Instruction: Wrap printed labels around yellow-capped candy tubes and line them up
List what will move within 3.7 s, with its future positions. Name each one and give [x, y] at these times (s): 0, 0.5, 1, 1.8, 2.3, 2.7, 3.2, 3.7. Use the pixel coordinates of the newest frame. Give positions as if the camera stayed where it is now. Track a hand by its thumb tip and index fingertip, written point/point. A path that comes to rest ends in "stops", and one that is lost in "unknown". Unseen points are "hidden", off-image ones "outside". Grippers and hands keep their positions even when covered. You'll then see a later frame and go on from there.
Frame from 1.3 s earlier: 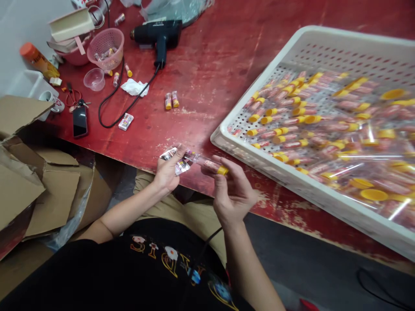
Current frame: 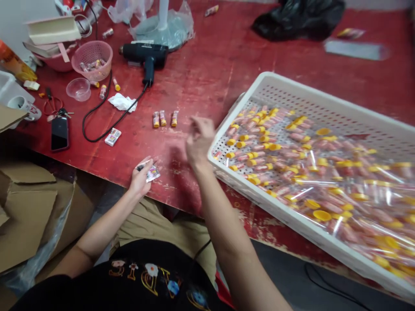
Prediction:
stack of printed labels: [150, 172] [165, 173] [163, 181] [166, 189] [166, 188] [166, 187] [172, 194] [175, 200]
yellow-capped candy tube: hidden hidden [195, 191] [207, 196] [205, 204] [207, 208] [190, 203] [191, 192]
left hand: [154, 159]/[151, 156] [175, 162]/[170, 156] [176, 169]/[167, 162] [181, 173]/[172, 170] [183, 175]/[173, 169] [177, 169]/[170, 168] [192, 184]/[180, 168] [195, 190]/[184, 170]

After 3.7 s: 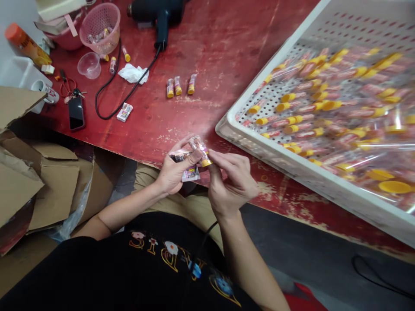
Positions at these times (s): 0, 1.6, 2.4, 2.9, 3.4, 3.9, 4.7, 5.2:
stack of printed labels: [185, 166] [173, 144] [175, 151] [178, 152] [180, 155] [183, 159] [181, 156] [166, 149]
yellow-capped candy tube: [201, 153] [201, 81] stops
yellow-capped candy tube: hidden hidden [214, 156] [221, 161] [220, 167] [217, 166] [195, 150] [208, 76]
left hand: [206, 152]/[196, 136] [184, 131]/[177, 124] [190, 134]/[178, 133] [188, 131]/[180, 136] [194, 135]/[183, 139] [203, 144]/[191, 137] [201, 145]/[191, 136] [172, 135]/[169, 129]
right hand: [210, 163]/[211, 154] [288, 92]/[276, 91] [204, 148]/[201, 149] [217, 165]/[225, 156] [220, 175]/[229, 162] [222, 181]/[227, 167] [203, 160]/[203, 154] [226, 70]/[218, 71]

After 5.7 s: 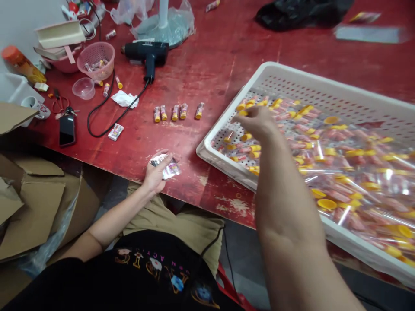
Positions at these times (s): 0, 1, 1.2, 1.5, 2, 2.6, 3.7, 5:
stack of printed labels: [166, 166] [167, 175] [168, 177] [168, 178] [173, 182] [173, 182] [175, 196] [158, 159]
yellow-capped candy tube: hidden [207, 180] [206, 185] [199, 189] [193, 187] [193, 186] [192, 183] [172, 109]
left hand: [176, 153]/[169, 149] [180, 160]/[170, 157] [180, 162]/[172, 160] [183, 166]/[172, 156] [191, 175]/[183, 164] [193, 175]/[184, 164] [197, 189]/[188, 164] [168, 151]/[164, 145]

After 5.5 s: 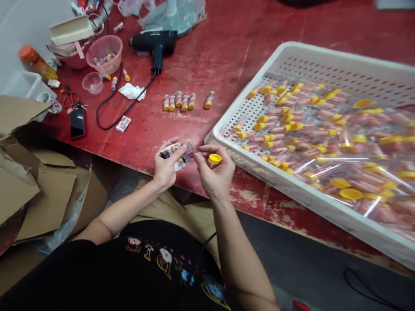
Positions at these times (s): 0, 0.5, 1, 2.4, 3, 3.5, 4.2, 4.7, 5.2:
stack of printed labels: [174, 156] [175, 162] [177, 168] [172, 156] [157, 156] [167, 152] [170, 155] [167, 160] [173, 167]
yellow-capped candy tube: [213, 160] [228, 169] [219, 182] [186, 148] [202, 105] stops
yellow-capped candy tube: hidden hidden hidden hidden hidden hidden [198, 163] [209, 172] [208, 179]
left hand: [188, 145]/[178, 139] [186, 146]/[178, 147] [193, 154]/[182, 154] [186, 144]/[181, 137] [162, 147]/[161, 144] [177, 140]/[171, 140] [184, 141]/[174, 138] [179, 144]/[170, 146] [190, 152]/[181, 150]
right hand: [194, 151]/[200, 149] [233, 171]/[239, 157] [224, 193]/[228, 179] [193, 147]/[193, 143] [248, 82]/[249, 76] unknown

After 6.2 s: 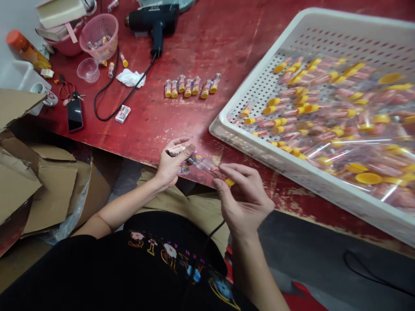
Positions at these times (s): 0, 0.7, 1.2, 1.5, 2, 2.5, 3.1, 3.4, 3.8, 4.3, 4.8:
stack of printed labels: [180, 159] [180, 162] [183, 165] [171, 151] [143, 143] [172, 133] [178, 148] [178, 149] [187, 157] [189, 157] [182, 153]
yellow-capped candy tube: [215, 172] [210, 166] [200, 155] [183, 139] [160, 82] stops
yellow-capped candy tube: hidden hidden hidden hidden hidden [295, 47] [220, 142] [259, 151] [243, 164] [217, 163] [200, 145]
left hand: [199, 143]/[187, 140] [203, 150]/[194, 141] [208, 160]/[195, 140] [190, 140]/[180, 128] [149, 135]/[146, 131] [179, 123]/[176, 114] [192, 134]/[180, 127] [190, 133]/[182, 130] [205, 141]/[197, 145] [211, 145]/[202, 140] [205, 147]/[191, 135]
right hand: [217, 179]/[223, 169] [220, 184]/[220, 165] [207, 167]/[211, 159] [191, 147]/[191, 141] [186, 81]/[181, 77] [256, 75]/[260, 75] [203, 136]/[206, 134] [248, 152]/[259, 139] [241, 168]/[260, 161] [223, 180]/[233, 162] [207, 159]/[212, 150]

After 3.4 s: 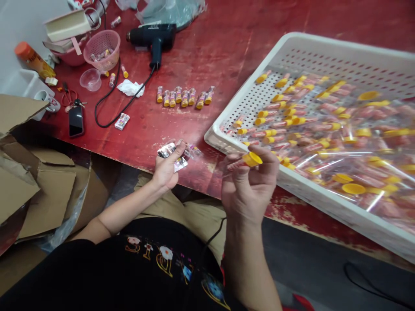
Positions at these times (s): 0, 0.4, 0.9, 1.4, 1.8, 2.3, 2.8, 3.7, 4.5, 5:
stack of printed labels: [173, 156] [181, 164] [183, 165] [176, 161] [162, 136] [155, 143] [166, 145] [240, 134] [216, 170] [173, 144]
yellow-capped candy tube: [243, 162] [229, 174] [207, 172] [193, 155] [179, 108] [181, 83] stops
yellow-capped candy tube: hidden hidden hidden hidden hidden hidden [263, 76] outside [278, 194] [216, 152]
left hand: [184, 142]/[177, 139] [198, 150]/[191, 153] [203, 155]/[195, 149] [196, 156]/[186, 145] [167, 120]/[165, 119] [156, 133]/[155, 128] [179, 130]/[174, 130] [272, 128]/[266, 113] [262, 166]/[241, 147] [190, 125]/[183, 125]
right hand: [235, 163]/[245, 151] [230, 177]/[247, 170] [214, 187]/[222, 171] [200, 167]/[203, 160] [189, 111]/[188, 108] unknown

